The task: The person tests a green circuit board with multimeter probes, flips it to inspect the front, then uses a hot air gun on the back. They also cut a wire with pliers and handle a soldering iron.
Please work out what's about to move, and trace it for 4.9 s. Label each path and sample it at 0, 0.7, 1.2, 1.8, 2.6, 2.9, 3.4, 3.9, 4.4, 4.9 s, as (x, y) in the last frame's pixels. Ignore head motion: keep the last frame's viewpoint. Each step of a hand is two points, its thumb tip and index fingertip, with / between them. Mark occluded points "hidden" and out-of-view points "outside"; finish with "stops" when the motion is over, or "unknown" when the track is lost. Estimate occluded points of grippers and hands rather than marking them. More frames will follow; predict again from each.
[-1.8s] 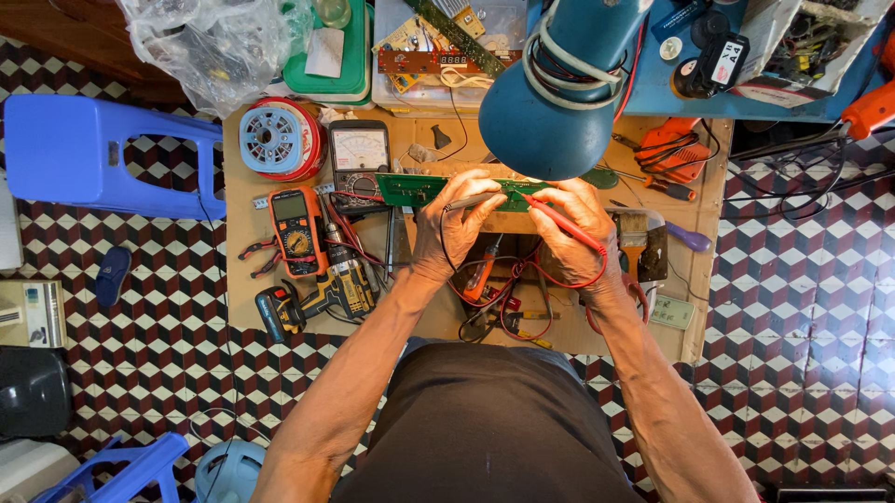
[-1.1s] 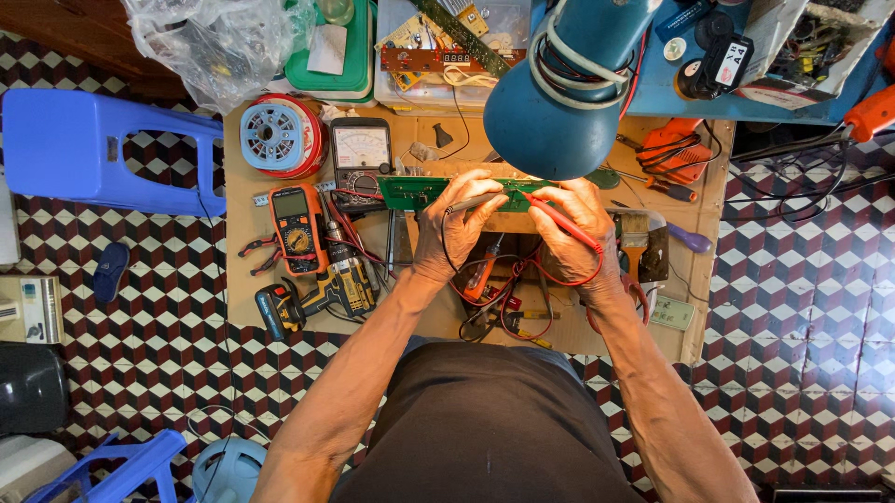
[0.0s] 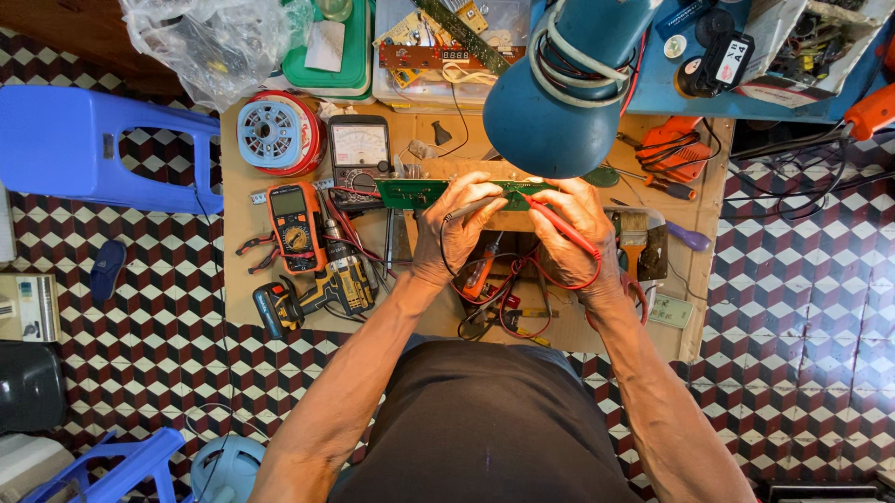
red multimeter probe: (562, 225) (559, 238) (558, 235) (555, 242) (554, 244) (552, 240) (557, 236) (557, 237) (555, 237) (550, 251)
black multimeter probe: (471, 207) (473, 229) (471, 232) (471, 238) (469, 240) (469, 240) (468, 230) (471, 227) (470, 228) (469, 247)
left hand: (498, 205)/(496, 190) (503, 220)/(501, 200) (507, 219)/(501, 193) (503, 221)/(497, 192) (503, 225)/(497, 197) (505, 226)/(497, 195) (503, 217)/(496, 191) (500, 217)/(498, 197) (501, 216)/(495, 194) (505, 228)/(498, 203)
right hand: (536, 216)/(537, 197) (535, 220)/(540, 200) (533, 221)/(538, 196) (532, 222)/(533, 197) (529, 226)/(530, 202) (528, 222)/(530, 197) (529, 218)/(532, 194) (531, 218)/(535, 198) (529, 220)/(536, 201) (526, 230)/(532, 210)

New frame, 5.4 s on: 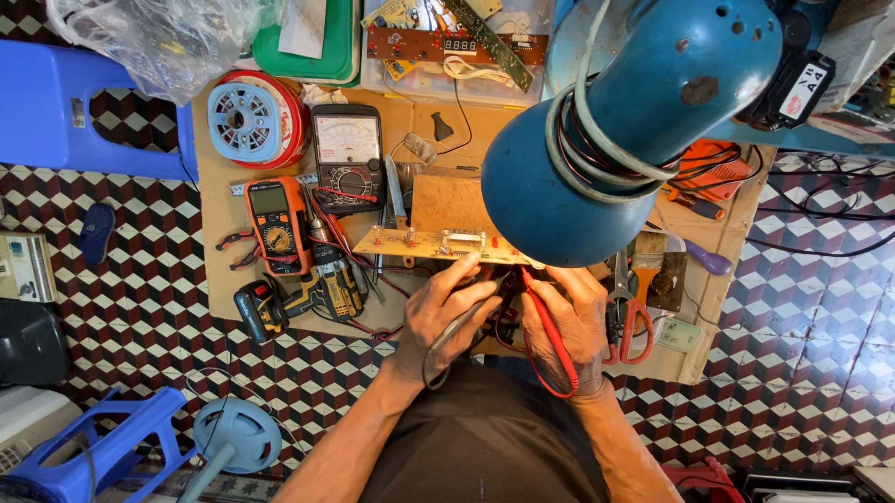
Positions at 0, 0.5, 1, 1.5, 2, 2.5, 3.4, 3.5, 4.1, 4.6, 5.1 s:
green and tan circuit board with digit display: (463, 247) (460, 259) (461, 231) (615, 321) (666, 322) (631, 305) (544, 281) (527, 280) (492, 263) (499, 261) (508, 249)
red multimeter probe: (550, 327) (549, 350) (564, 373) hidden hidden hidden hidden hidden hidden hidden hidden
left hand: (496, 304)/(488, 287) (395, 280)/(398, 246) (379, 248)/(403, 230) (521, 312)/(548, 289) (575, 349)/(595, 330) (551, 347)/(569, 328) (447, 297)/(462, 261) (435, 296)/(445, 253) (489, 294)/(457, 236) (449, 262)/(467, 239) (497, 286)/(494, 246)
right hand: (524, 294)/(535, 277) (527, 309)/(533, 296) (569, 336)/(573, 312) (728, 395)/(708, 350) (767, 352)/(746, 322) (742, 299)/(715, 277) (655, 299)/(640, 278) (637, 300)/(620, 282) (575, 311)/(557, 298) (558, 339)/(550, 311) (558, 327)/(544, 317)

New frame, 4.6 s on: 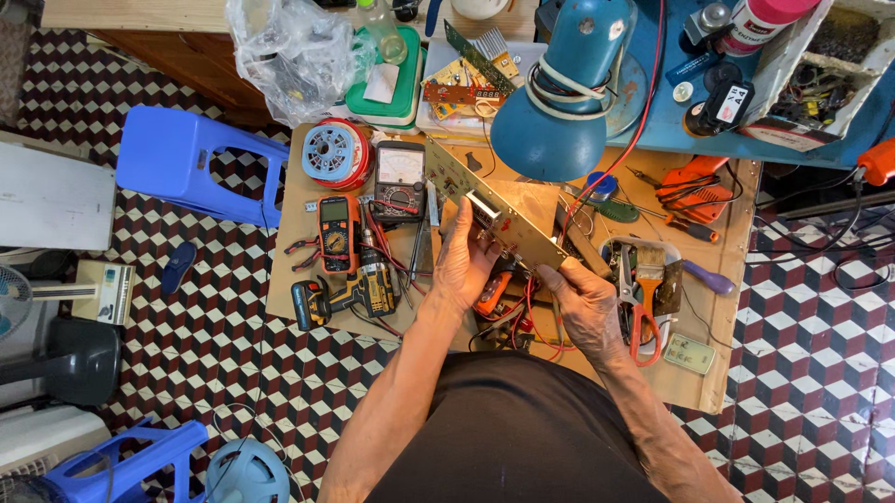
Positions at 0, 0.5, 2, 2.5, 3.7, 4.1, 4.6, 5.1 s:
left hand: (464, 205)/(478, 202) (495, 209)/(496, 197) (490, 224)/(488, 214) (494, 229)/(493, 218) (501, 235)/(499, 225) (499, 237)/(497, 222) (485, 221)/(495, 210) (497, 191)/(513, 171)
right hand: (543, 274)/(538, 259) (547, 286)/(538, 286) (557, 267)/(553, 248) (557, 272)/(553, 254) (564, 274)/(561, 266) (564, 274)/(559, 266) (590, 257)/(580, 245) (545, 205)/(540, 205)

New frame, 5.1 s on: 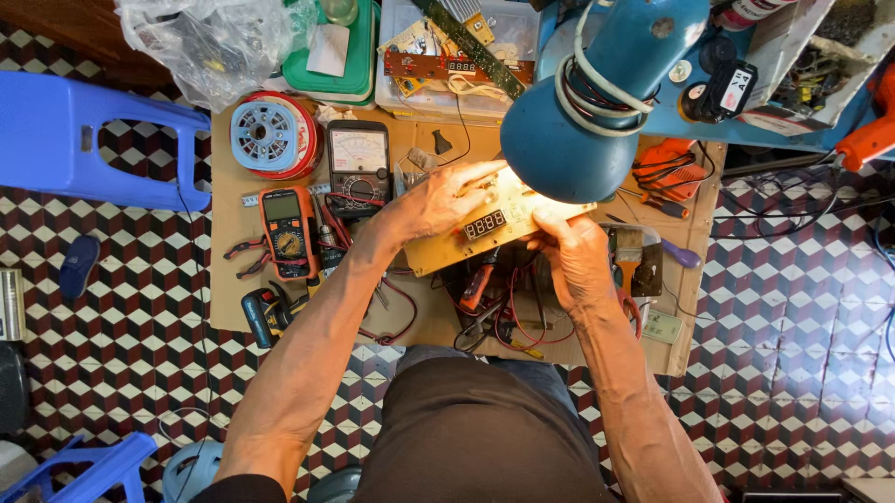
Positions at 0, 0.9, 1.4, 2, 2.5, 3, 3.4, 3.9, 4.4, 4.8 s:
green and tan circuit board with digit display: (492, 217) (498, 213) (499, 213) (500, 214) (498, 215) (498, 217) (494, 239) (524, 232) stops
left hand: (485, 195)/(500, 169) (521, 212)/(517, 179) (522, 214)/(517, 178) (519, 214)/(512, 183) (517, 216)/(515, 172) (516, 218)/(515, 172) (500, 208)/(489, 192) (498, 230)/(506, 225) stops
right hand: (542, 213)/(534, 209) (540, 209)/(538, 202) (540, 211)/(541, 203) (541, 211)/(539, 202) (539, 212)/(538, 205) (539, 213)/(537, 204) (527, 212)/(528, 202) (519, 200)/(523, 185) stops

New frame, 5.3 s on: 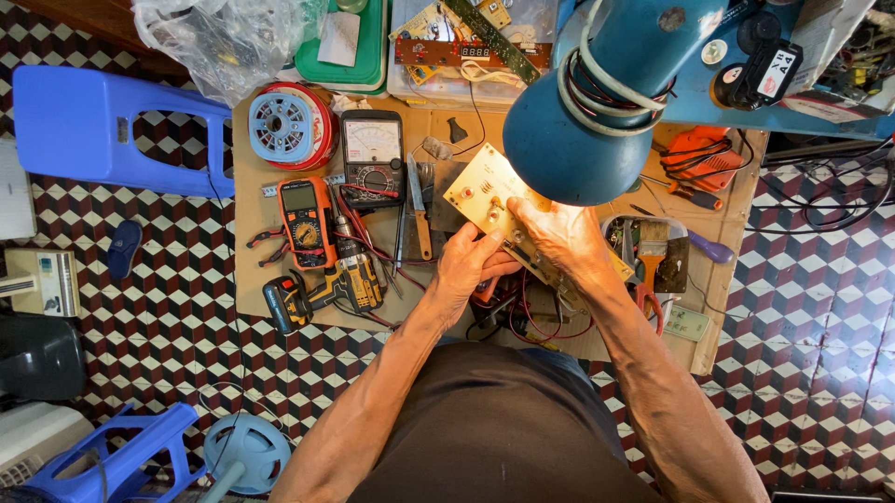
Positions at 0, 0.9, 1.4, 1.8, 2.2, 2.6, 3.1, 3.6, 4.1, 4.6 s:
green and tan circuit board with digit display: (534, 229) (535, 230) (526, 223) (529, 226) (533, 228) (531, 229) (527, 231) (524, 234) (532, 236) (507, 214)
left hand: (495, 229)/(507, 225) (497, 233)/(510, 226) (507, 239)/(499, 242) (512, 240)/(506, 245) (513, 243)/(507, 241) (514, 246)/(507, 248) (510, 249)/(502, 256) (502, 247)/(510, 239) (493, 238)/(504, 231) (465, 225)/(474, 208)
right hand: (512, 201)/(522, 187) (513, 201)/(521, 180) (534, 213)/(538, 189) (543, 219)/(545, 211) (539, 220)/(537, 216) (542, 215)/(539, 214) (528, 224)/(531, 230) (542, 211)/(532, 215) (641, 236)/(618, 233) (599, 243)/(580, 228)

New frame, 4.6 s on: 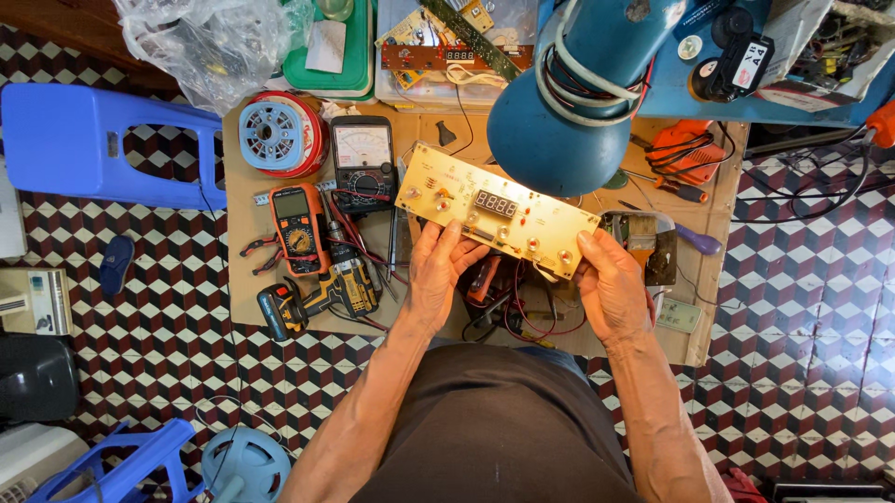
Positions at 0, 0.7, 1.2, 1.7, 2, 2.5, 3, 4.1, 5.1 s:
green and tan circuit board with digit display: (496, 211) (488, 203) (482, 200) (486, 197) (487, 198) (488, 196) (477, 214) (466, 209) (463, 210)
left hand: (454, 223)/(464, 207) (446, 217)/(456, 201) (441, 216)/(452, 198) (447, 217)/(458, 202) (444, 215)/(456, 199) (450, 226)/(455, 220) (460, 247)/(473, 242) (462, 252)/(477, 247) (459, 244)/(476, 240)
right hand: (588, 236)/(569, 222) (579, 230)/(562, 221) (575, 234)/(561, 227) (576, 232)/(565, 228) (576, 237)/(561, 225) (537, 260)/(535, 239) (506, 287)/(489, 262) (500, 298)/(483, 267) (511, 269)/(529, 242)

